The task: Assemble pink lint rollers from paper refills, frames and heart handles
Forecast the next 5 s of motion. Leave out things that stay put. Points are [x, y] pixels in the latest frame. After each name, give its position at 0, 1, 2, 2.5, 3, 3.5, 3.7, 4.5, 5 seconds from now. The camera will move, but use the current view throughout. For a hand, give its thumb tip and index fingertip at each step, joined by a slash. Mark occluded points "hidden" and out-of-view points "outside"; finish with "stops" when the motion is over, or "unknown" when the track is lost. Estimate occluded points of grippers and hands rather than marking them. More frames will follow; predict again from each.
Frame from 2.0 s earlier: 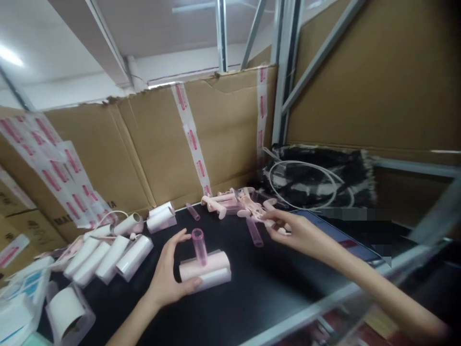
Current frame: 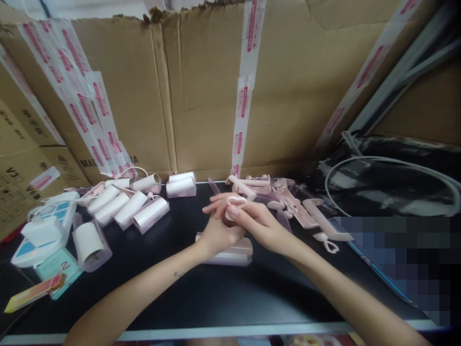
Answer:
pink lint roller with tube handle: hidden [228, 262] [230, 298] [233, 278] [234, 265] [248, 276] [242, 262] [220, 195] [213, 174]
pink heart handle cap: [235, 203] hidden [223, 220] [235, 219] hidden [239, 212] [267, 212] [214, 154] [206, 136]
clear purple roller cover: [181, 193] [181, 193] [181, 193] [181, 193] [181, 193] [181, 193] [181, 193] [181, 193] [199, 188]
right hand: [275, 205]/[265, 217] [277, 209]/[263, 219] [259, 188]/[244, 191] [262, 205]/[244, 213] [266, 214]/[256, 223] [283, 189]/[251, 181] [294, 161]/[278, 153] [280, 182]/[280, 175] [273, 186]/[274, 178]

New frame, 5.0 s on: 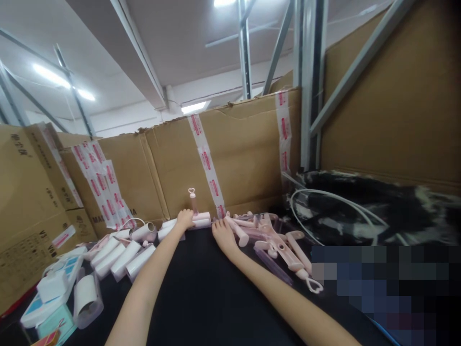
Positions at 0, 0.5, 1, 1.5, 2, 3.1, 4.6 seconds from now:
pink heart handle cap: [192, 193] [213, 194] stops
white paper refill roll: [166, 233] [189, 221] [186, 225] [192, 239] [190, 221] [215, 218] [221, 234]
clear purple roller cover: [178, 233] [190, 229] [186, 235] [195, 251] [196, 253] [192, 239] [191, 253]
round pink end cap: hidden hidden hidden hidden hidden [201, 243] [243, 297]
round pink end cap: hidden hidden hidden hidden hidden [195, 250] [218, 282]
left hand: [244, 216]/[241, 210] [222, 241]/[221, 218] [223, 242]/[222, 218] [235, 271]/[237, 238] [227, 268]/[220, 244] [222, 261]/[219, 235] [246, 261]/[254, 260]
right hand: [257, 226]/[258, 219] [257, 225]/[258, 219] [258, 225]/[259, 218] [256, 223]/[255, 214] [245, 246]/[244, 232] [252, 239]/[249, 226] [259, 255]/[252, 234]

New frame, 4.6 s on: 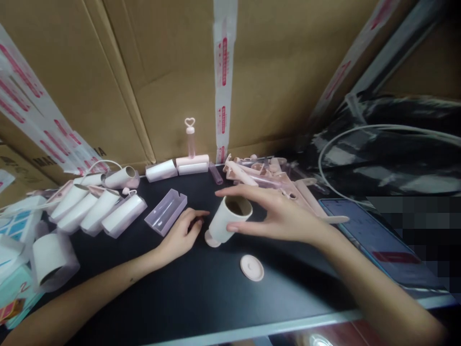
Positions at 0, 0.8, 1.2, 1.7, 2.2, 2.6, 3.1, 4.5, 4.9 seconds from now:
white paper refill roll: [230, 218] [227, 229] [225, 232] [218, 224] [217, 223] [220, 229] [219, 227] [197, 210] [195, 212]
round pink end cap: [252, 267] [252, 267] [252, 267] [252, 267] [237, 203] [218, 214] [220, 217] hidden hidden
pink roller frame: hidden hidden hidden hidden hidden hidden hidden [248, 154] [218, 206]
left hand: [247, 216]/[256, 212] [241, 216]/[254, 214] [241, 216]/[253, 213] [265, 244]/[260, 221] [266, 243]/[262, 222] [266, 244]/[263, 218] [264, 241]/[257, 209] [260, 235]/[229, 191] [256, 226]/[229, 193]
right hand: [278, 220]/[265, 191] [262, 231]/[251, 204] [261, 233]/[249, 206] [306, 279]/[288, 231] [289, 223]/[279, 200] [264, 229]/[262, 207] [264, 228]/[257, 211] [309, 159]/[309, 145] [270, 203]/[270, 179]

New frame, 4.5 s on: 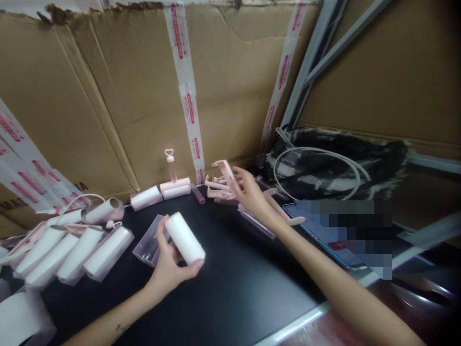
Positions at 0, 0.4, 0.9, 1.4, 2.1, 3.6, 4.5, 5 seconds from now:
white paper refill roll: [185, 239] [184, 242] [183, 242] [185, 254] [177, 295] [170, 278] [190, 289] [191, 291]
clear purple roller cover: [148, 242] [148, 242] [148, 242] [148, 242] [148, 242] [148, 242] [198, 303] [198, 301]
round pink end cap: hidden hidden hidden [183, 226] hidden [182, 249] hidden hidden
pink roller frame: [229, 178] [207, 232] [200, 231] [201, 237] [186, 304] [190, 275] [189, 269] [187, 272]
left hand: [248, 254]/[215, 215] [244, 245]/[216, 217] [245, 249]/[217, 216] [256, 272]/[219, 208] [213, 303]/[236, 253] [227, 281]/[213, 225] [240, 285]/[221, 237] [238, 285]/[226, 253]
right hand: [279, 178]/[277, 166] [253, 221]/[250, 199] [246, 229]/[245, 205] [243, 241]/[238, 217] [247, 276]/[242, 274] [243, 292]/[227, 252] [254, 252]/[238, 237] [247, 260]/[231, 246]

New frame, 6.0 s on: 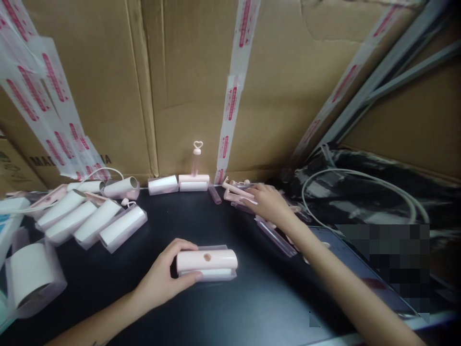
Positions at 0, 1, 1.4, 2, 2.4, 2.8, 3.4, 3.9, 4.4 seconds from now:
white paper refill roll: [210, 272] [211, 276] [207, 280] [201, 283] [203, 289] [199, 295] [200, 248] [204, 283] [200, 295]
clear purple roller cover: [212, 277] [214, 278] [212, 282] [205, 288] [204, 298] [199, 305] [207, 253] [227, 302] [203, 334]
pink roller frame: [207, 259] [206, 263] [202, 269] [198, 271] [200, 274] [200, 281] [198, 237] [204, 266] [200, 278]
translucent pink handle tube: hidden [225, 241] [225, 243] [221, 252] [215, 249] [206, 258] [197, 220] [204, 244] [197, 251]
pink heart handle cap: hidden hidden hidden hidden hidden hidden hidden [228, 215] [203, 226]
left hand: [243, 269]/[243, 247] [245, 268]/[243, 246] [246, 276]/[242, 252] [246, 282]/[241, 246] [241, 288]/[238, 237] [239, 288]/[235, 236] [234, 255]/[231, 234] [268, 285]/[253, 222] [246, 206]/[267, 240]
right hand: [289, 196]/[289, 192] [259, 243]/[266, 226] [253, 246]/[270, 233] [254, 257]/[261, 243] [255, 257]/[255, 242] [254, 274]/[249, 250] [318, 214]/[332, 217] [299, 211]/[296, 205] [266, 231]/[263, 220]

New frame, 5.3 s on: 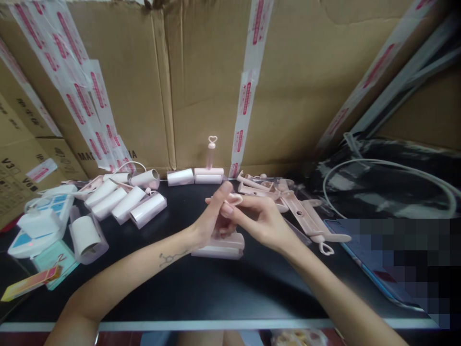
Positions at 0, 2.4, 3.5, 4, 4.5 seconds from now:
white paper refill roll: [219, 250] [220, 258] [208, 223] [215, 176] [213, 176]
clear purple roller cover: [220, 255] [221, 263] [209, 228] [215, 180] [214, 180]
pink roller frame: [222, 240] [224, 248] [207, 213] [214, 169] [213, 167]
translucent pink handle tube: [225, 223] hidden [205, 198] [209, 155] [210, 154]
pink heart handle cap: [233, 202] [232, 208] [204, 177] [209, 137] [209, 136]
white refill in clear cover: [180, 177] [180, 177] [180, 177] [180, 177] [195, 163]
left hand: [271, 179]/[279, 209] [281, 207]/[280, 218] [249, 229]/[250, 213] [259, 182]/[258, 173] [240, 181]/[235, 164]
right hand: [267, 207]/[265, 216] [254, 210]/[239, 206] [287, 176]/[282, 172] [278, 191]/[280, 186] [281, 197]/[275, 195]

